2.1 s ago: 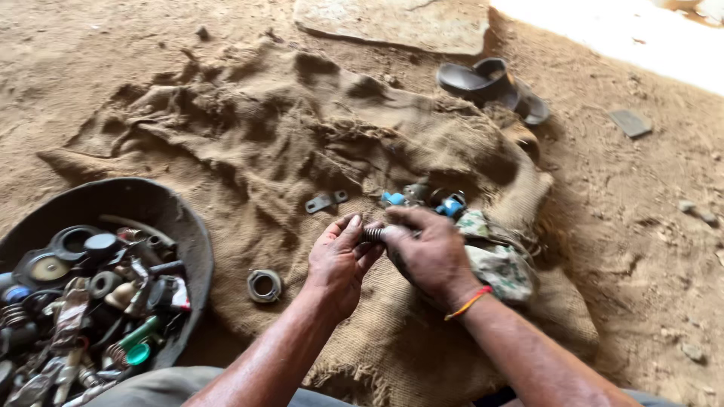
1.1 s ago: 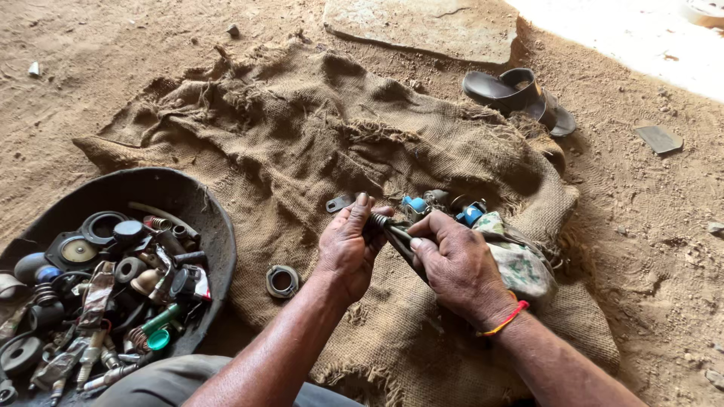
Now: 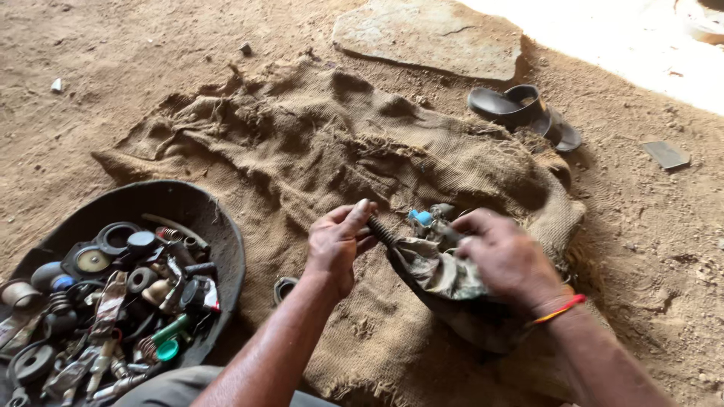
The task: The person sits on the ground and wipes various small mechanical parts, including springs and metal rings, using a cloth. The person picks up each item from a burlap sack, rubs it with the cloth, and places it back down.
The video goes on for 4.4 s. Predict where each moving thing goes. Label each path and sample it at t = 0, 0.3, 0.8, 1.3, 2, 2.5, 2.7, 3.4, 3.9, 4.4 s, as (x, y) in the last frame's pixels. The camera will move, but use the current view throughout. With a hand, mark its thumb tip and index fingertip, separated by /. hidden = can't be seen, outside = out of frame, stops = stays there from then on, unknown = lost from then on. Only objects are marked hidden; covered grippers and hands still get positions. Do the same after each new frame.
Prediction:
small metal coil spring: (379, 230) (387, 241) (400, 260) (413, 249) (402, 254) (407, 253) (409, 253) (410, 255) (413, 259) (414, 259)
camouflage cloth rag: (452, 288) (470, 296) (484, 293) (468, 300) (453, 297) (456, 295) (461, 291) (472, 300) (480, 290) (483, 291)
left hand: (361, 205)/(370, 208) (396, 217)/(405, 221) (329, 190)/(336, 200) (404, 226)/(410, 235) (402, 227)/(409, 235) (393, 221)/(398, 232) (394, 223)/(400, 232) (413, 235)/(417, 236) (414, 235)/(416, 238) (413, 236)/(411, 233)
right hand: (464, 244)/(458, 237) (422, 235)/(418, 237) (401, 279)/(412, 268) (410, 265)/(418, 261) (416, 252)/(401, 255) (465, 220)/(460, 228) (482, 210)/(493, 195) (399, 269)/(393, 258) (400, 284)/(411, 270) (401, 282)/(423, 264)

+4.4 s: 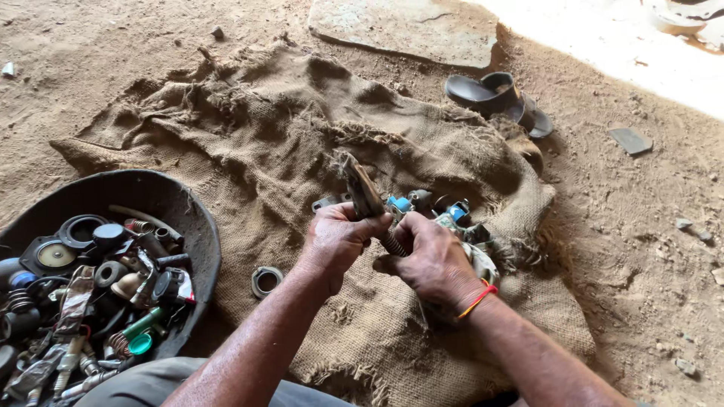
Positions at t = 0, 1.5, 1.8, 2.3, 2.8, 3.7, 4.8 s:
small metal coil spring: (391, 243) (416, 227) (416, 224) (415, 216) (414, 214) (419, 217) (413, 247)
camouflage cloth rag: (458, 271) (418, 281) (403, 296) (404, 297) (408, 299) (412, 303) (413, 308)
left hand: (390, 220)/(388, 217) (413, 249)/(419, 242) (421, 230)/(420, 253) (403, 244)/(414, 240) (404, 245)/(418, 243) (409, 248)/(421, 250) (420, 258)/(416, 272)
right hand: (379, 265)/(400, 248) (431, 198)/(429, 198) (418, 205)/(419, 202) (429, 213)/(415, 201) (426, 212)/(415, 203) (418, 213)/(414, 210) (463, 187)/(465, 189)

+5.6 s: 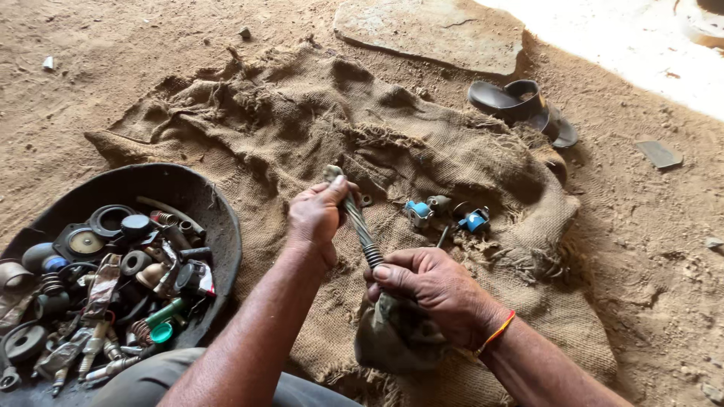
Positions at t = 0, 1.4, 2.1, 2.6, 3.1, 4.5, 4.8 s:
small metal coil spring: (373, 257) (385, 218) (423, 246) (455, 269) (404, 218) (392, 210) (397, 211)
camouflage cloth rag: (396, 330) (398, 307) (394, 318) (415, 341) (407, 313) (437, 288) (413, 275)
left hand: (340, 179)/(351, 187) (375, 194)/(381, 198) (392, 207)/(404, 213) (452, 266)/(456, 281) (401, 210)/(409, 209) (373, 204)/(366, 193) (407, 216)/(402, 217)
right hand: (380, 269)/(370, 277) (401, 251)/(405, 255) (457, 201)/(427, 210) (521, 182)/(513, 192) (431, 211)/(432, 196) (470, 243)/(484, 254) (435, 232)/(431, 233)

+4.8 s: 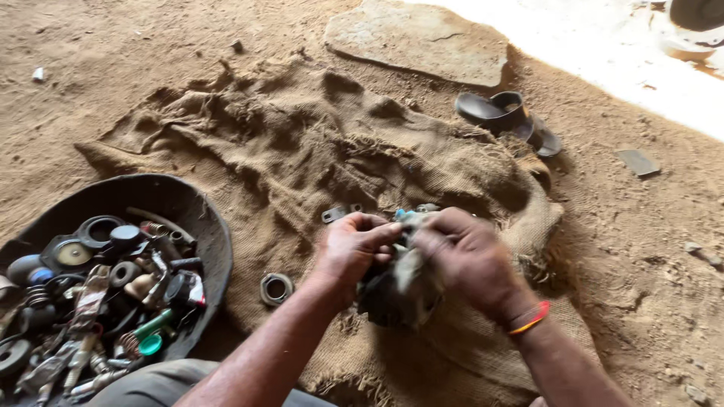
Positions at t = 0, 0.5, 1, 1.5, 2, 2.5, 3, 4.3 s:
small metal coil spring: (385, 220) (394, 222) (404, 224) (386, 221) (428, 213) (440, 210) hidden (414, 215)
camouflage cloth rag: (402, 283) (394, 284) (415, 275) (404, 262) (404, 269) (416, 272) (413, 276) (392, 266)
left hand: (395, 225)/(390, 227) (398, 225)/(394, 231) (399, 228)/(395, 209) (373, 227)/(340, 164) (310, 180)/(359, 187) (403, 252)/(408, 253) (402, 243)/(400, 245) (348, 197)/(365, 191)
right hand: (421, 241)/(417, 241) (410, 235)/(403, 235) (467, 237)/(455, 232) (456, 215)/(439, 215) (445, 225)/(440, 217) (446, 218)/(434, 217) (451, 210)/(434, 198) (420, 230)/(421, 214)

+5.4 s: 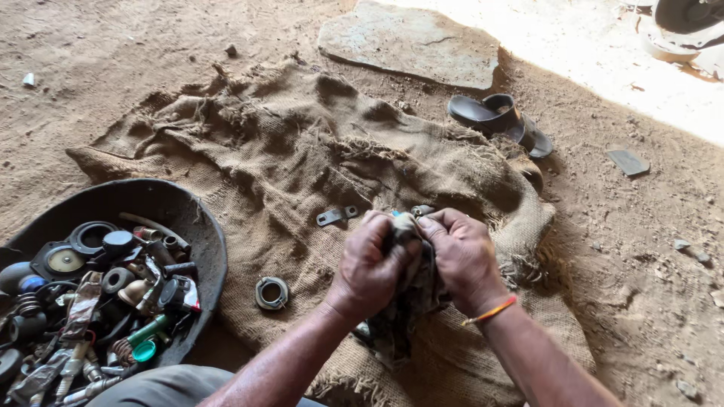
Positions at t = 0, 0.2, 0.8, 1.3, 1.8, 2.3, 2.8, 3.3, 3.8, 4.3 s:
small metal coil spring: hidden hidden (394, 225) (405, 233) (408, 233) (407, 234) (407, 215) (395, 224) (381, 233) (426, 220)
camouflage cloth rag: (405, 288) (405, 289) (391, 287) (391, 291) (390, 292) (393, 293) (375, 269) (394, 289) (391, 285) (397, 280)
left hand: (415, 238)/(406, 232) (410, 234)/(405, 224) (372, 209)/(373, 216) (390, 224)/(392, 225) (390, 222)/(394, 228) (391, 221)/(393, 231) (335, 188)/(353, 196) (400, 232)/(396, 213) (364, 212)/(384, 220) (381, 220)/(397, 214)
right hand: (421, 217)/(411, 225) (428, 226)/(421, 228) (421, 224)/(430, 192) (413, 220)/(403, 237) (418, 220)/(412, 251) (412, 221)/(402, 246) (424, 214)/(405, 232) (417, 227)/(404, 224) (384, 247)/(371, 246) (446, 211)/(436, 204)

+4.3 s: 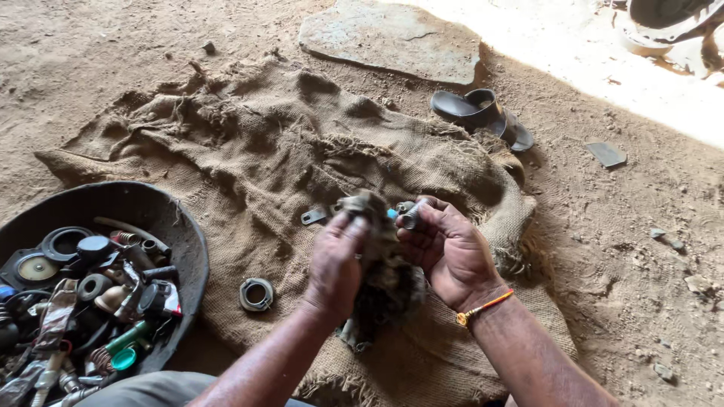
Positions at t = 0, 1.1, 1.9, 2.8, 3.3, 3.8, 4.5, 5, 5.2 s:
small metal coil spring: (408, 216) (392, 220) (416, 200) (383, 221) (401, 202) (324, 184) (379, 225) (382, 223) (355, 207)
camouflage cloth rag: (379, 277) (379, 289) (370, 277) (367, 292) (375, 309) (367, 291) (354, 256) (345, 275) (359, 270)
left hand: (364, 217)/(379, 211) (363, 222)/(370, 213) (344, 216)/(352, 211) (367, 212)/(377, 215) (392, 277)/(374, 241) (338, 183)/(345, 198) (393, 234)/(397, 243) (393, 230)/(399, 236) (369, 210)/(371, 224)
right hand: (427, 207)/(418, 200) (392, 225)/(392, 213) (429, 202)/(423, 196) (391, 228)/(384, 226) (419, 209)/(413, 200) (418, 207)/(413, 203) (430, 225)/(428, 222) (421, 223)/(414, 204) (470, 185)/(469, 171)

